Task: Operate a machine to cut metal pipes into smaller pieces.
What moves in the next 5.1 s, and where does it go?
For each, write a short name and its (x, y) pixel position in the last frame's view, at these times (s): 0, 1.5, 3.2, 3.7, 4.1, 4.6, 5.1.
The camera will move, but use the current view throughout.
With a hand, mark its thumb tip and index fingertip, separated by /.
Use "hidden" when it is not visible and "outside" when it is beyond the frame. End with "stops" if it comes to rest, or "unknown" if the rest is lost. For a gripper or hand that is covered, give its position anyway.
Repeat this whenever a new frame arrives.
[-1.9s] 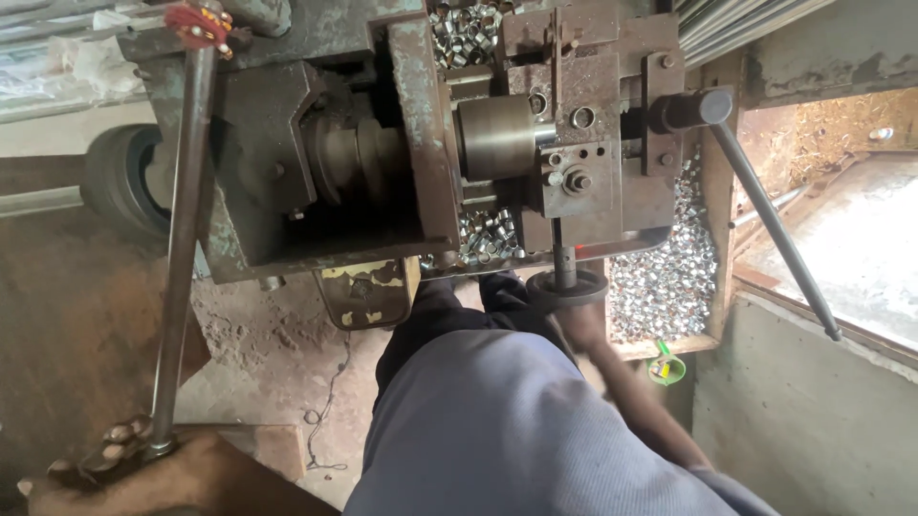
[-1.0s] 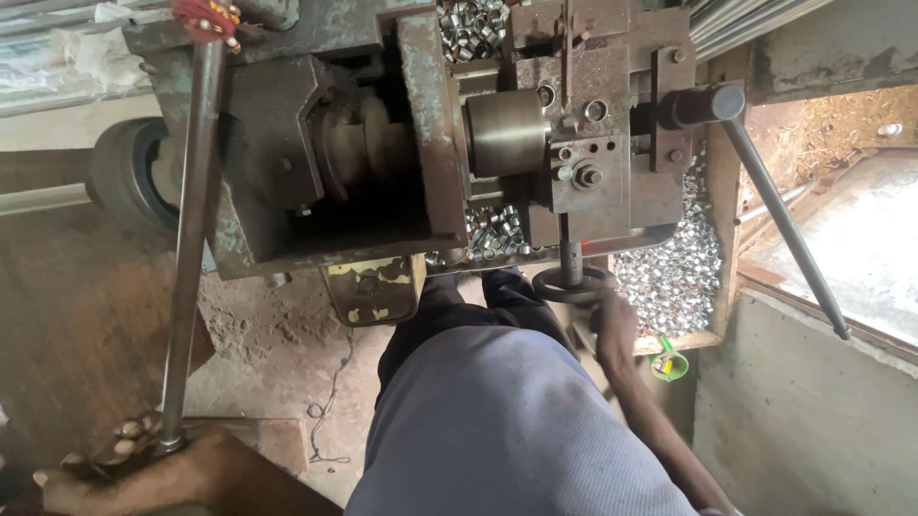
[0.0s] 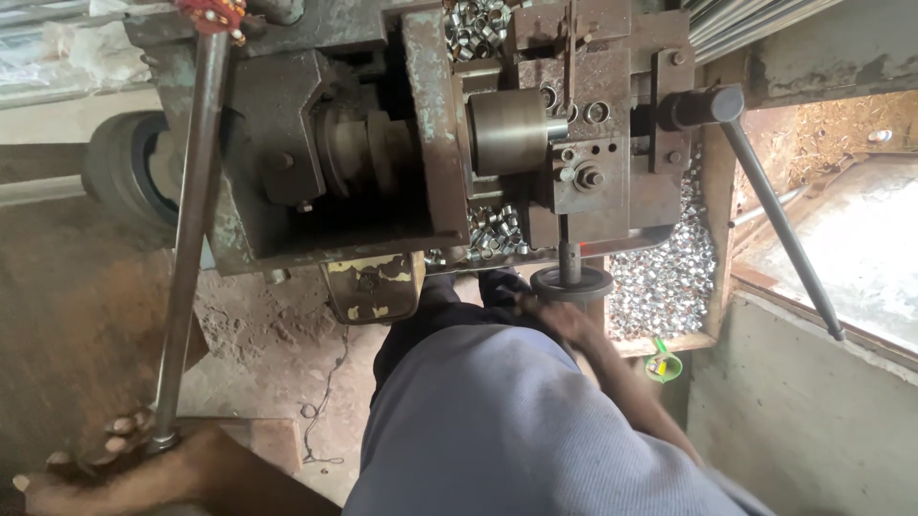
left hand: (101, 458)/(34, 469) (101, 435)/(32, 462) (118, 454)/(64, 472) unknown
right hand: (530, 301)/(531, 306) (520, 289)/(528, 284) (629, 274)/(588, 301) (544, 277)/(538, 283) (563, 314)/(554, 315) (541, 309)/(540, 302) (572, 297)/(551, 315)

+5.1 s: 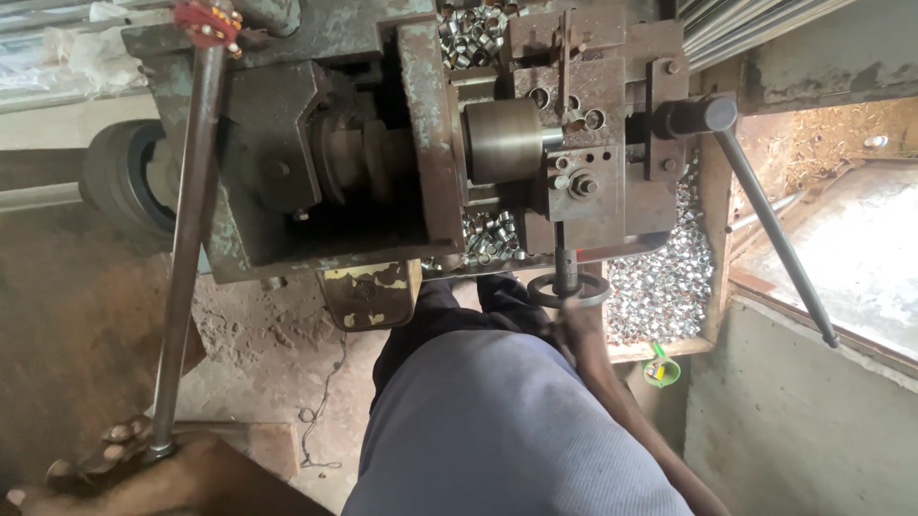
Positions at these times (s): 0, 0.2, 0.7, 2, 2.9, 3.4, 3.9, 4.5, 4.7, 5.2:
left hand: (101, 454)/(5, 486) (96, 454)/(26, 465) (91, 469)/(32, 461) (122, 456)/(28, 493) (98, 468)/(28, 482) (87, 479)/(25, 481) (126, 446)/(62, 482) (106, 455)/(32, 473) (107, 454)/(36, 468) (110, 467)/(40, 482)
right hand: (573, 299)/(552, 317) (630, 285)/(590, 294) (628, 277)/(593, 305) (583, 299)/(574, 287) (631, 282)/(591, 307) (592, 297)/(581, 304) (542, 301)/(543, 297) (563, 304)/(547, 319) (621, 290)/(582, 299) (608, 288)/(580, 313)

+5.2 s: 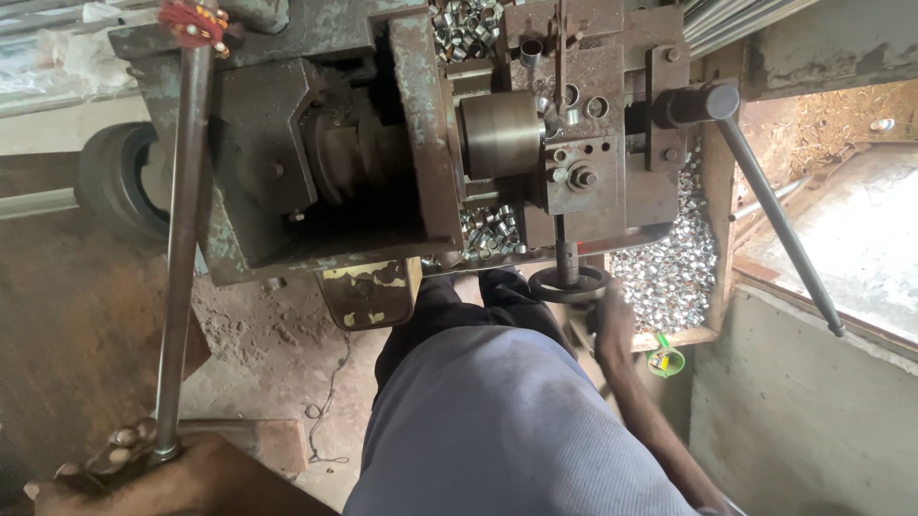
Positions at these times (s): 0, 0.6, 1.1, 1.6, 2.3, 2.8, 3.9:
left hand: (110, 462)/(38, 477) (88, 479)/(43, 484) (103, 459)/(30, 473) (104, 467)/(36, 476) (98, 461)/(49, 458) (93, 470)/(57, 463) (109, 467)/(67, 458)
right hand: (613, 280)/(584, 306) (541, 304)/(540, 296) (574, 306)/(571, 294) (624, 284)/(587, 299) (546, 303)/(542, 294) (535, 298)/(542, 288) (636, 280)/(594, 296)

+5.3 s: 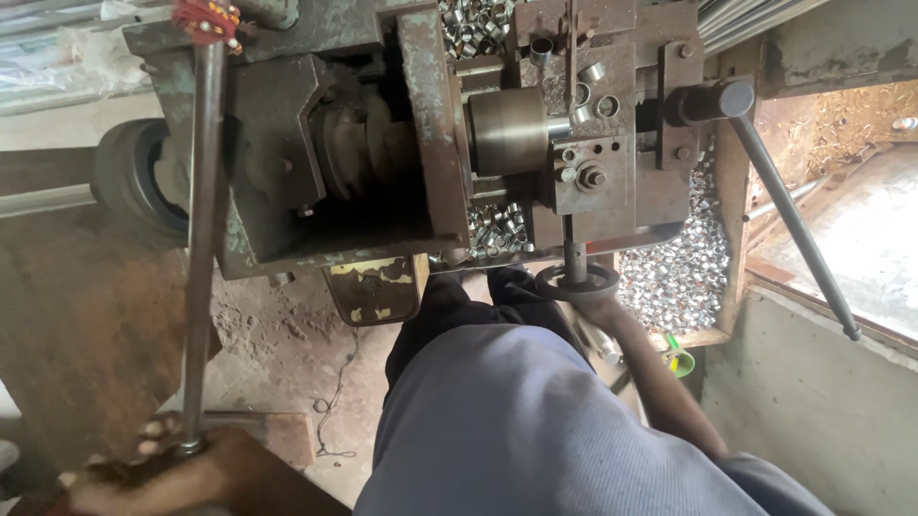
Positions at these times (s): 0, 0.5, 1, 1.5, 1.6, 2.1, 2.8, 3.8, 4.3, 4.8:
long metal lever with red thread: (201, 236) (191, 233) (190, 230) (187, 234) (180, 234) (192, 245) (188, 254) hidden hidden (183, 249)
round metal handwheel: (577, 282) (573, 286) (574, 285) (573, 282) (570, 279) (565, 276) (559, 275) (567, 276) (560, 285) (571, 287)
left hand: (131, 440)/(81, 462) (80, 479)/(36, 461) (83, 479)/(59, 446) (59, 475)/(57, 445) (40, 484)/(59, 445) (142, 449)/(84, 484) (159, 452)/(106, 491) unknown
right hand: (553, 290)/(546, 282) (551, 298)/(551, 289) (641, 277)/(596, 301) (557, 286)/(556, 289) (547, 290)/(545, 283) (553, 282)/(545, 273) (536, 282)/(535, 277) (518, 293)/(526, 303) (530, 302)/(533, 290) (633, 282)/(596, 310)

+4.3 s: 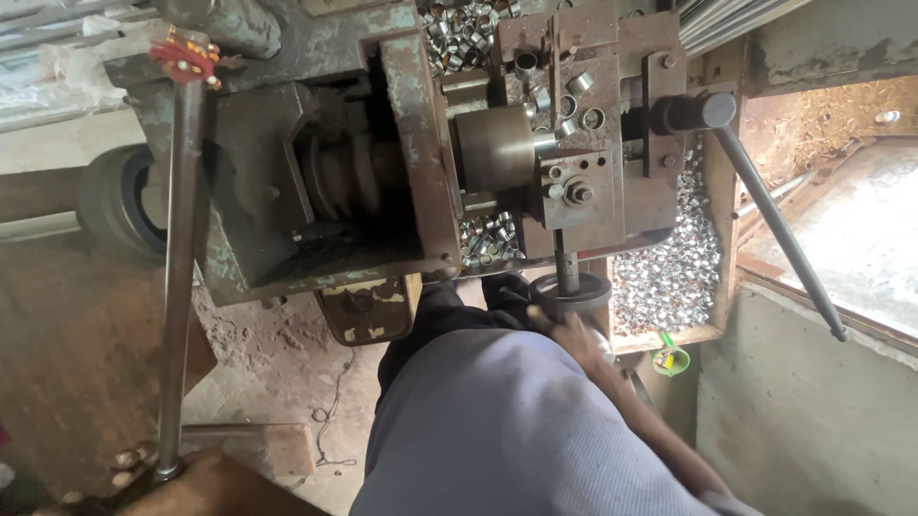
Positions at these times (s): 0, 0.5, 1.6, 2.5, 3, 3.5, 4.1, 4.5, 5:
long metal lever with red thread: hidden (198, 248) (210, 239) hidden hidden hidden (226, 243) (215, 238) (214, 249)
right hand: (539, 307)/(542, 294) (643, 291)/(604, 317) (576, 317)/(568, 324) (541, 305)/(545, 295) (646, 283)/(604, 307) (549, 299)/(549, 301) (565, 288)/(564, 285) (591, 312)/(583, 307) (629, 291)/(594, 304)

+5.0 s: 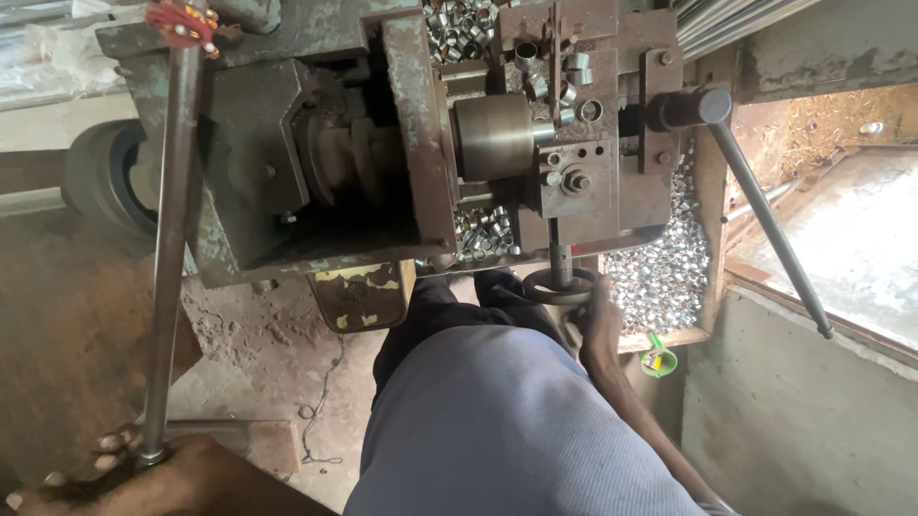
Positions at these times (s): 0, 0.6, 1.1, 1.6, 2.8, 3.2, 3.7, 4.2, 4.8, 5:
left hand: (102, 469)/(21, 486) outside/(18, 493) (99, 480)/outside (132, 455)/(62, 497) (87, 480)/(40, 465) (107, 472)/(42, 500) (102, 494)/(43, 505) (87, 484)/(31, 473) (110, 451)/(42, 471) (106, 456)/(44, 465)
right hand: (606, 282)/(572, 297) (630, 267)/(590, 296) (535, 289)/(535, 281) (558, 295)/(535, 287) (636, 276)/(592, 300) (568, 282)/(554, 296) (546, 308)/(539, 307) (538, 312)/(539, 307) (618, 284)/(579, 293) (636, 277)/(596, 299)

